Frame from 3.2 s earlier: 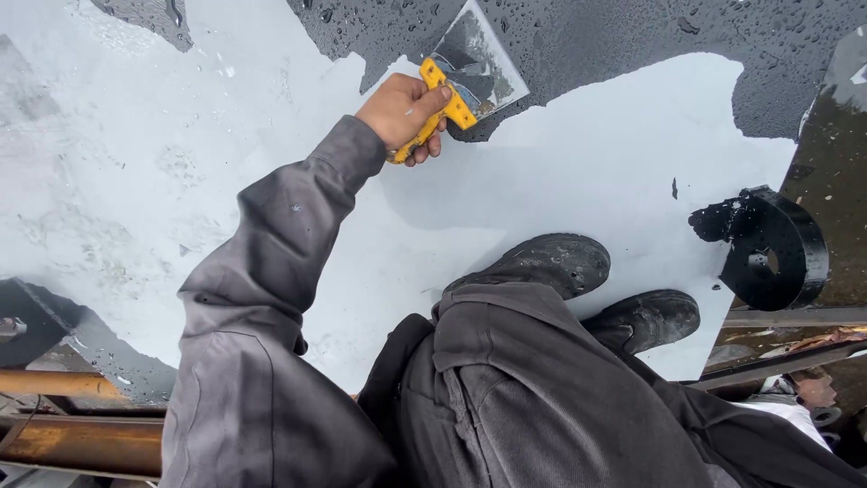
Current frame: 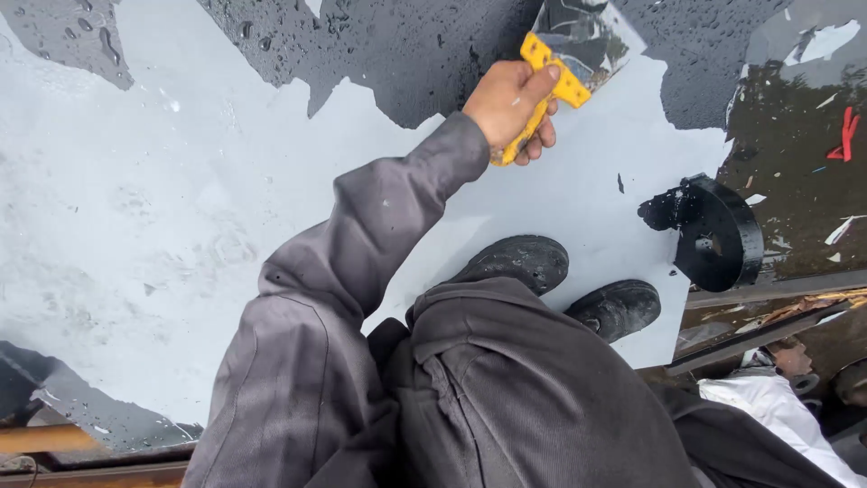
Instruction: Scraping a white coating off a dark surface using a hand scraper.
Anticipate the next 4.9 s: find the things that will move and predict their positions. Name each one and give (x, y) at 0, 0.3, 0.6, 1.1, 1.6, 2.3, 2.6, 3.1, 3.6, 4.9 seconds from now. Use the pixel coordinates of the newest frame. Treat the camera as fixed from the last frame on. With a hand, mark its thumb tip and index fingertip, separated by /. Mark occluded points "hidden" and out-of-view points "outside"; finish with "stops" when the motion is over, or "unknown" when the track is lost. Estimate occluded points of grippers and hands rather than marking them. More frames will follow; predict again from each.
yellow-handled metal scraper: (561, 65) (465, 221) (498, 135) (664, 145) (665, 168) (657, 153) (678, 147) (645, 182) (673, 142) (649, 164)
left hand: (542, 86)/(538, 122) (456, 226)/(462, 251) (489, 139)/(499, 168) (652, 172)/(657, 179) (618, 150)/(566, 140) (653, 137)/(640, 156) (672, 127)/(661, 148) (638, 160)/(607, 171) (676, 108)/(653, 122) (644, 139)/(630, 145)

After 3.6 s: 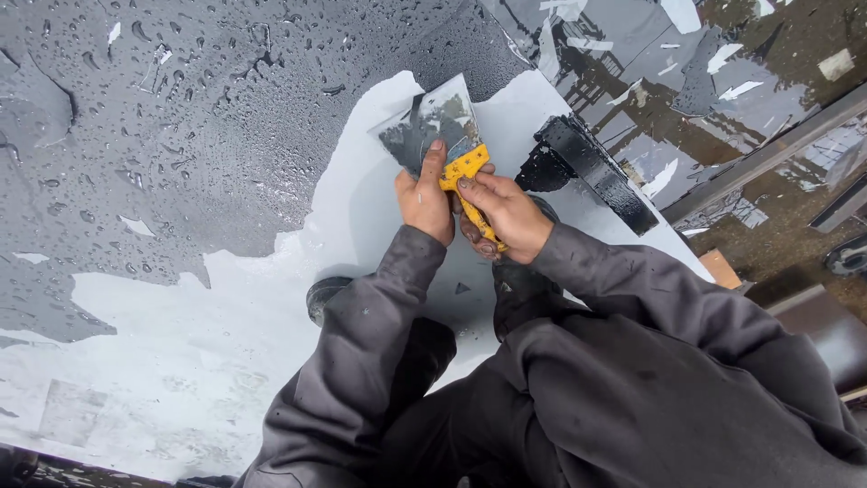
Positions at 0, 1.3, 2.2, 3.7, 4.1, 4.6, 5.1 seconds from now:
yellow-handled metal scraper: (458, 160) (465, 180) (499, 49) (470, 211) (454, 206) (428, 229) (419, 153)
left hand: (434, 133)/(444, 139) (450, 156)/(450, 162) (479, 16)/(476, 43) (443, 200)/(448, 197) (425, 186)/(419, 196) (402, 208)/(401, 193) (389, 131)/(382, 137)
right hand: (466, 173)/(461, 195) (460, 195)/(451, 213) (499, 70)/(481, 97) (479, 236)/(475, 222) (460, 217)/(461, 218) (438, 236)/(441, 234) (429, 180)/(429, 179)

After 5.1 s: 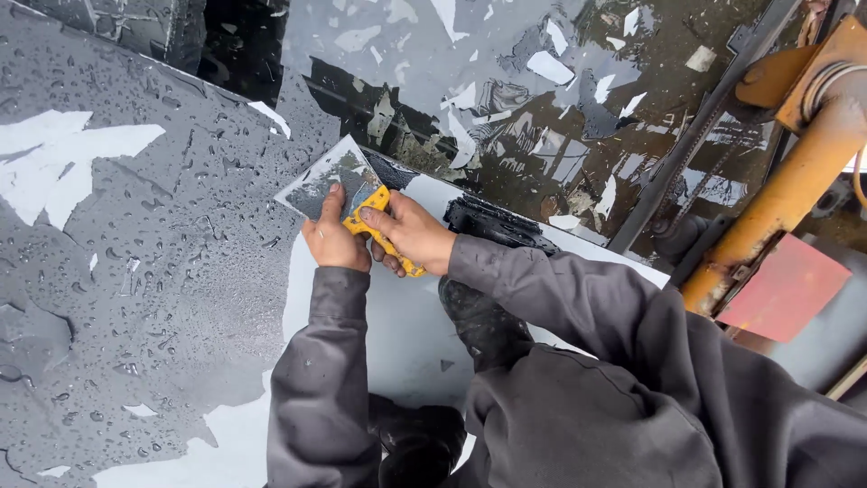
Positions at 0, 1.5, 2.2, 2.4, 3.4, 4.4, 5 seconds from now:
yellow-handled metal scraper: (360, 205) (408, 227) (410, 212) (410, 212) (409, 202) (410, 194) (424, 228)
left hand: (333, 196)/(332, 206) (368, 211)/(375, 218) (387, 187)/(394, 191) (389, 185)/(396, 188) (390, 172)/(396, 176) (393, 159)/(394, 168) (388, 202)/(402, 206)
right hand: (369, 217)/(373, 221) (404, 222)/(409, 229) (400, 204)/(398, 213) (401, 202)/(396, 213) (400, 191)/(396, 211) (403, 177)/(397, 200) (423, 220)/(419, 226)

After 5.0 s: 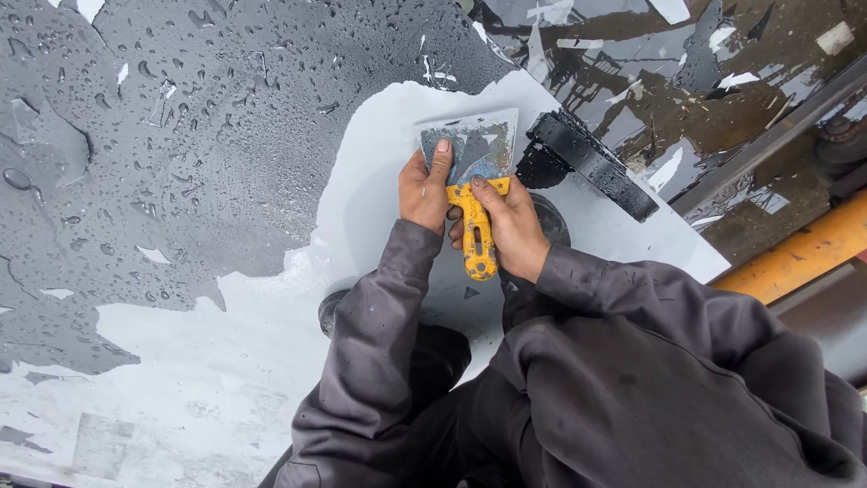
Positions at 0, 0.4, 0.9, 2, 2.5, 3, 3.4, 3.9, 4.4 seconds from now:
yellow-handled metal scraper: (475, 186) (470, 183) (485, 180) (471, 158) (454, 190) (472, 193) (465, 182) (462, 168) (495, 209)
left hand: (442, 142)/(454, 148) (441, 146)/(425, 180) (467, 150)/(467, 167) (449, 150)/(450, 143) (434, 177)/(436, 167) (446, 170)/(449, 179) (442, 153)/(448, 168) (438, 123)/(443, 137) (453, 186)/(469, 189)
right hand: (479, 179)/(471, 181) (474, 175)/(470, 176) (494, 165)/(486, 177) (477, 167)/(464, 143) (460, 203)/(443, 192) (473, 184)/(471, 188) (465, 172)/(460, 180) (464, 144)/(454, 158) (493, 221)/(483, 218)

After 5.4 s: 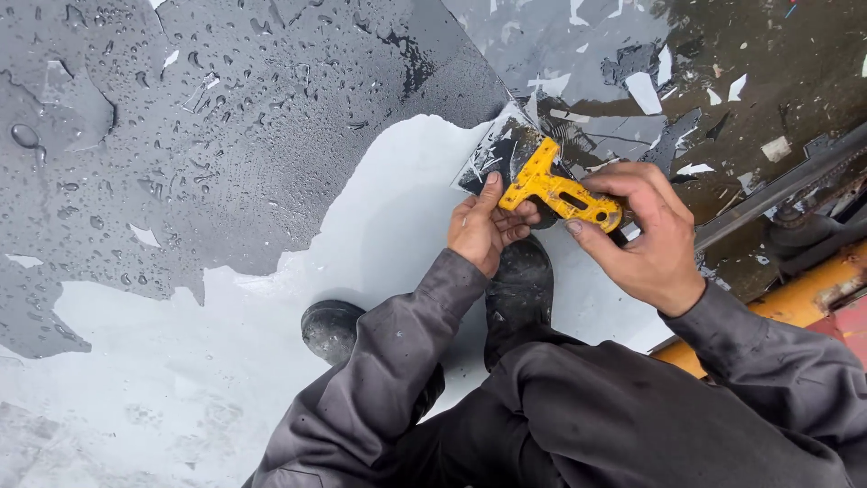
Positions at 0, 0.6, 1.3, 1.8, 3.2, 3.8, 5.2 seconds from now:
yellow-handled metal scraper: (528, 172) (493, 100) hidden hidden hidden (470, 71) (449, 92)
left hand: (492, 176)/(520, 196) (383, 204)/(399, 243) (312, 201)/(323, 240) (324, 192)/(334, 231) (334, 198)/(342, 238) (333, 196)/(344, 238) (373, 200)/(387, 239)
right hand: (573, 225)/(592, 183) (489, 50)/(501, 76) unknown

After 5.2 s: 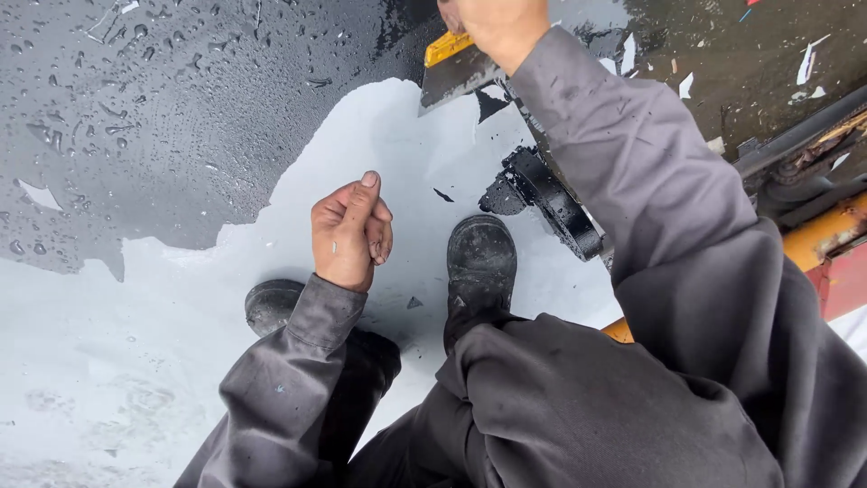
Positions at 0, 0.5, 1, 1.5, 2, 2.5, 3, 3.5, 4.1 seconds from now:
yellow-handled metal scraper: (454, 52) (484, 189) (516, 181) (527, 141) (530, 157) (510, 164) (574, 136) (563, 109) (553, 113)
left hand: (367, 173)/(381, 217) (436, 175)/(498, 188) (496, 165)/(496, 175) (508, 120)/(505, 123) (512, 127)/(505, 125) (510, 131)/(504, 127) (404, 201)/(384, 139) (282, 325)/(274, 271) (266, 292)/(257, 251)
right hand: outside/(448, 22) (467, 278)/(496, 267) (522, 216)/(514, 209) (522, 182)/(515, 179) (528, 183)/(518, 184) (510, 197)/(496, 198) (540, 175)/(546, 164) (536, 145)/(539, 148) (531, 144)/(526, 152)

